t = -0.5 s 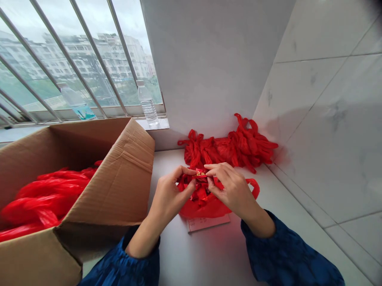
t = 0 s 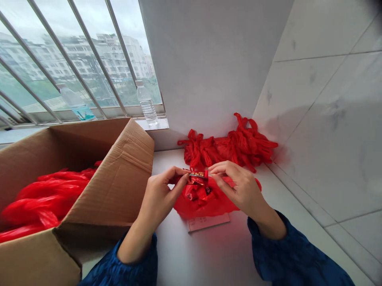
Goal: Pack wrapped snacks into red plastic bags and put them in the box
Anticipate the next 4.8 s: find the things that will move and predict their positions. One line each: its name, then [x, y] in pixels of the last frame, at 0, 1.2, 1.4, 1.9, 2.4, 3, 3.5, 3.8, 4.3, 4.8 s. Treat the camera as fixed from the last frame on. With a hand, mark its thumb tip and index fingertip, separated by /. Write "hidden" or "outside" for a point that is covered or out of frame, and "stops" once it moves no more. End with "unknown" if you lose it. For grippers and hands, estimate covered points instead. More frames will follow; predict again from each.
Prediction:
red and gold wrapped snack: [197, 173] [200, 179] stops
left hand: [190, 176]/[191, 179] [192, 182]/[194, 183] [192, 183]/[194, 183] [193, 183]/[194, 183] [190, 185]/[192, 183] [188, 185]/[191, 184] [189, 185]/[193, 184] [188, 187]/[193, 186] stops

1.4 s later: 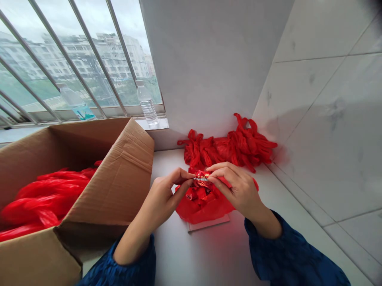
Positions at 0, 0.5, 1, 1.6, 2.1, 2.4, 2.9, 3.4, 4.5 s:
left hand: [192, 182]/[194, 183] [193, 183]/[194, 183] [190, 184]/[192, 183] [188, 184]/[191, 184] [189, 184]/[193, 184] [188, 187]/[192, 186] stops

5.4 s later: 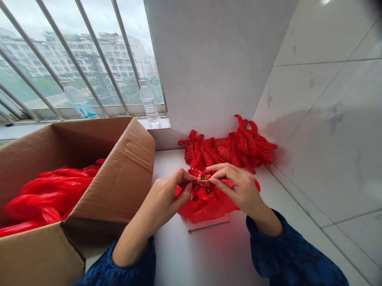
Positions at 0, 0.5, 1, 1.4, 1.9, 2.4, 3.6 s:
red plastic bag of snacks: [204, 204] [204, 204] [202, 200] [205, 196] [207, 198] [205, 209] [217, 204]
red and gold wrapped snack: [203, 178] [202, 176] [204, 191] hidden hidden hidden hidden
left hand: [189, 186]/[193, 183] [190, 184]/[192, 176] [181, 177]/[180, 170] [183, 189]/[183, 182] [171, 192]/[168, 181] [207, 189]/[210, 188] [219, 184]/[213, 192]
right hand: [212, 180]/[213, 183] [210, 181]/[209, 172] [214, 186]/[208, 186] [233, 183]/[229, 174] [255, 184]/[265, 193] [201, 194]/[195, 177] [214, 180]/[202, 158]

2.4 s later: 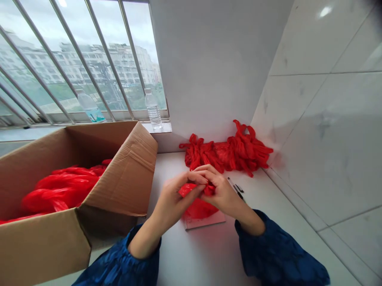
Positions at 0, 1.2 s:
red plastic bag of snacks: [198, 203] [211, 200]
left hand: [201, 185]/[203, 184] [213, 183]/[208, 191]
right hand: [196, 191]/[191, 175] [207, 177]/[199, 159]

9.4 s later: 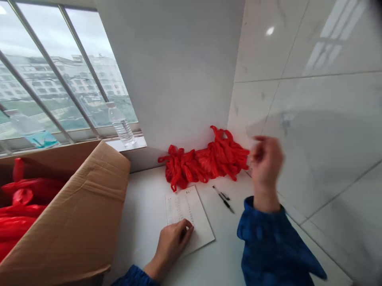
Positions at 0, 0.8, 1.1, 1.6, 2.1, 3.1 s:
red plastic bag of snacks: [224, 146] [201, 143] [178, 217] [182, 219] [182, 220] [180, 214]
left hand: [192, 226]/[191, 230] [186, 227]/[187, 233] [162, 224]/[166, 226] [173, 218]/[176, 220] [165, 221]/[168, 208] [150, 215]/[148, 204]
right hand: [258, 147]/[247, 145] [207, 141]/[205, 140] [195, 198]/[184, 197] [199, 210]/[195, 213] [206, 208]/[200, 202] [215, 196]/[216, 191]

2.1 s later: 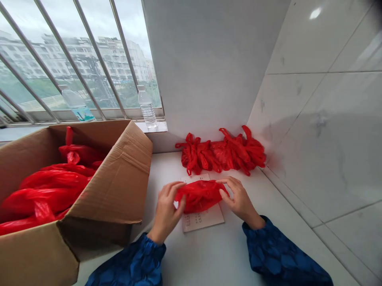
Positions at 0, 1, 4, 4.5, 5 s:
red plastic bag of snacks: [199, 195] [199, 190] [205, 188] [203, 188] [201, 187]
left hand: [184, 194]/[187, 184] [173, 186]/[171, 177] [191, 200]/[189, 175] [191, 198]/[193, 173] [193, 194]/[193, 178]
right hand: [221, 190]/[216, 184] [232, 181]/[233, 177] unknown

